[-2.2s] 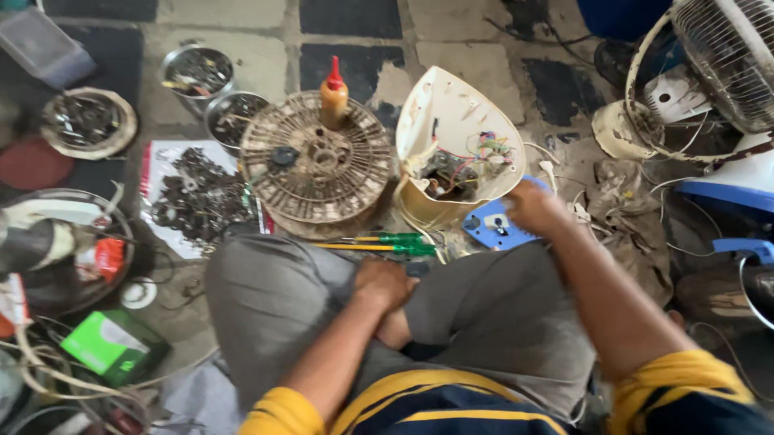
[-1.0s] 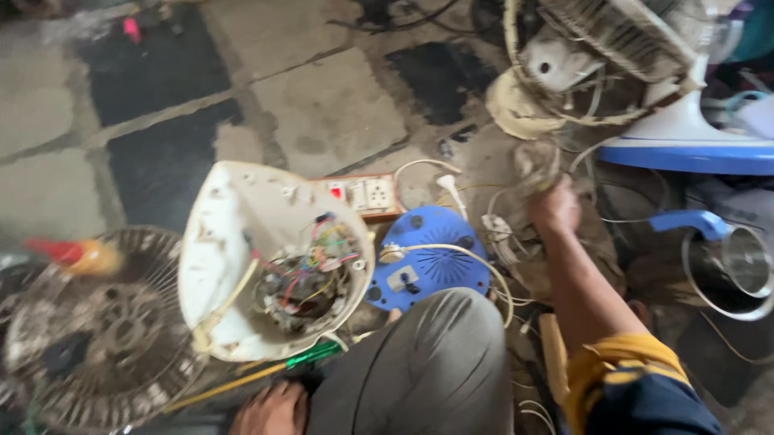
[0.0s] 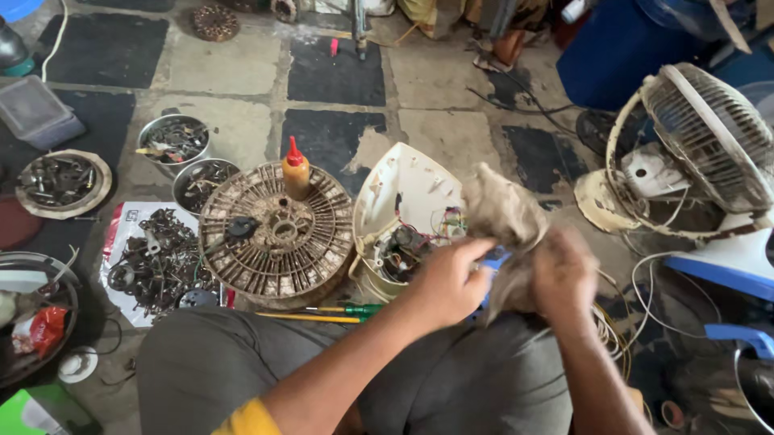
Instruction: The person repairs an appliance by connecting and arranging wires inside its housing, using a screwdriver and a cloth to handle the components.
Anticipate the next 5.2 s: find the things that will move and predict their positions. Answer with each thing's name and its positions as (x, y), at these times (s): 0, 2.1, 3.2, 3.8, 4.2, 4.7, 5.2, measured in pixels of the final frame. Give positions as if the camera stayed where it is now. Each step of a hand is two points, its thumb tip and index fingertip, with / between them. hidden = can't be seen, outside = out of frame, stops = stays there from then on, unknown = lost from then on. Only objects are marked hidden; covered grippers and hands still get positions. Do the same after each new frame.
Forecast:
dirty beige cloth: (508, 230) (445, 80) (526, 215) (550, 245) stops
cream plastic appliance housing: (409, 217) (411, 212) (420, 210) (420, 216) (419, 215) (426, 216) (433, 211)
knotted cream power cord: (366, 242) (348, 256) (348, 256) (335, 253) (375, 262) (382, 259) (381, 246)
left hand: (478, 266)/(488, 248) (398, 283)/(402, 277) (411, 284)/(404, 275) (343, 272)/(332, 263) (374, 283)/(371, 272) (378, 289)/(370, 267) (417, 264)/(424, 246)
right hand: (547, 231)/(555, 216) (463, 124)/(452, 120) (527, 238)/(531, 227) (488, 239)/(488, 229) (487, 243)/(485, 232) (490, 244)/(487, 233) (495, 224)/(496, 219)

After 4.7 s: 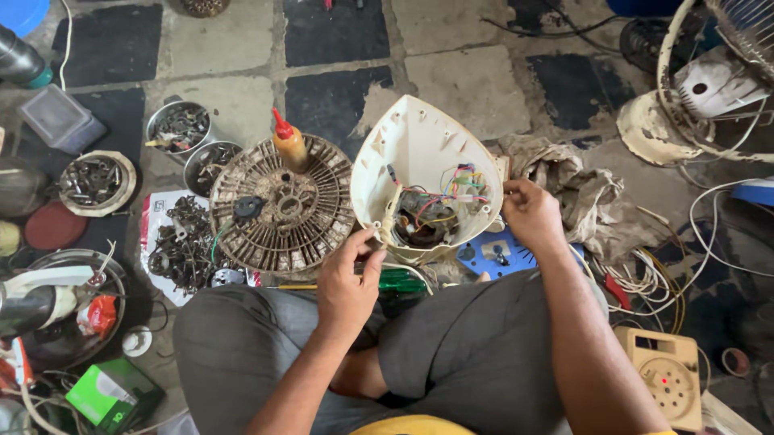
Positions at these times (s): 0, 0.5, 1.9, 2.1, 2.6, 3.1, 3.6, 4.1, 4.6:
cream plastic appliance housing: (426, 175) (428, 169) (418, 161) stops
bundle of colored wires: (464, 185) (464, 185) (478, 185) (478, 184) (481, 187) (477, 188) (477, 187) (473, 184) (471, 189)
left hand: (383, 253)/(372, 232) (416, 227)/(421, 207) (473, 190)/(474, 187) (474, 189)/(475, 185) (476, 191)/(477, 187) (477, 192)/(475, 189) (482, 192)/(472, 189) (480, 189)/(474, 192) (461, 179)/(458, 175)
right hand: (509, 200)/(506, 188) (509, 178)/(511, 171) (497, 187)/(503, 178) (485, 190)/(491, 182) (501, 187)/(502, 181) (487, 198)/(490, 189) (495, 197)/(491, 189) (489, 182)/(486, 168) (476, 184)/(476, 174)

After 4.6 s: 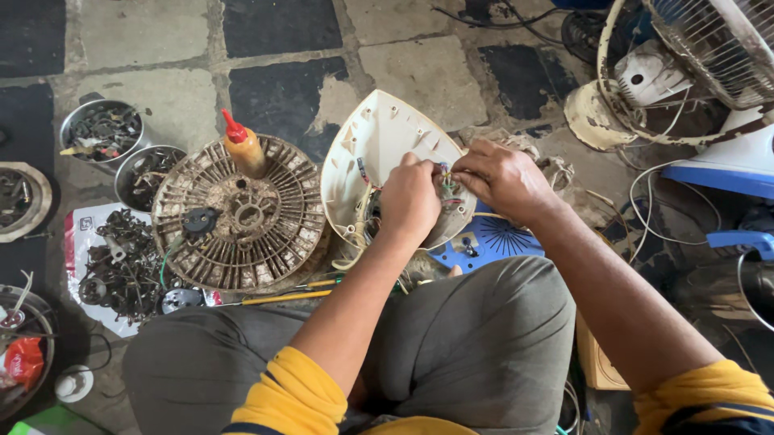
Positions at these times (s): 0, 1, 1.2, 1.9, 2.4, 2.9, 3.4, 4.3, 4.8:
bundle of colored wires: (446, 185) (438, 184) (438, 181) (433, 179) (441, 176) (443, 175) (439, 177) (444, 171) (438, 171)
left hand: (435, 175)/(432, 171) (408, 164)/(415, 156) (421, 178)/(422, 169) (419, 184)/(419, 172) (432, 173)/(433, 160) stops
right hand: (455, 182)/(454, 171) (454, 177)/(451, 169) (454, 176)/(453, 167) (439, 175)/(439, 165) (445, 168)/(444, 167) (452, 160)/(451, 161) (442, 175)/(439, 162) (500, 172)/(498, 161) (447, 174)/(443, 159)

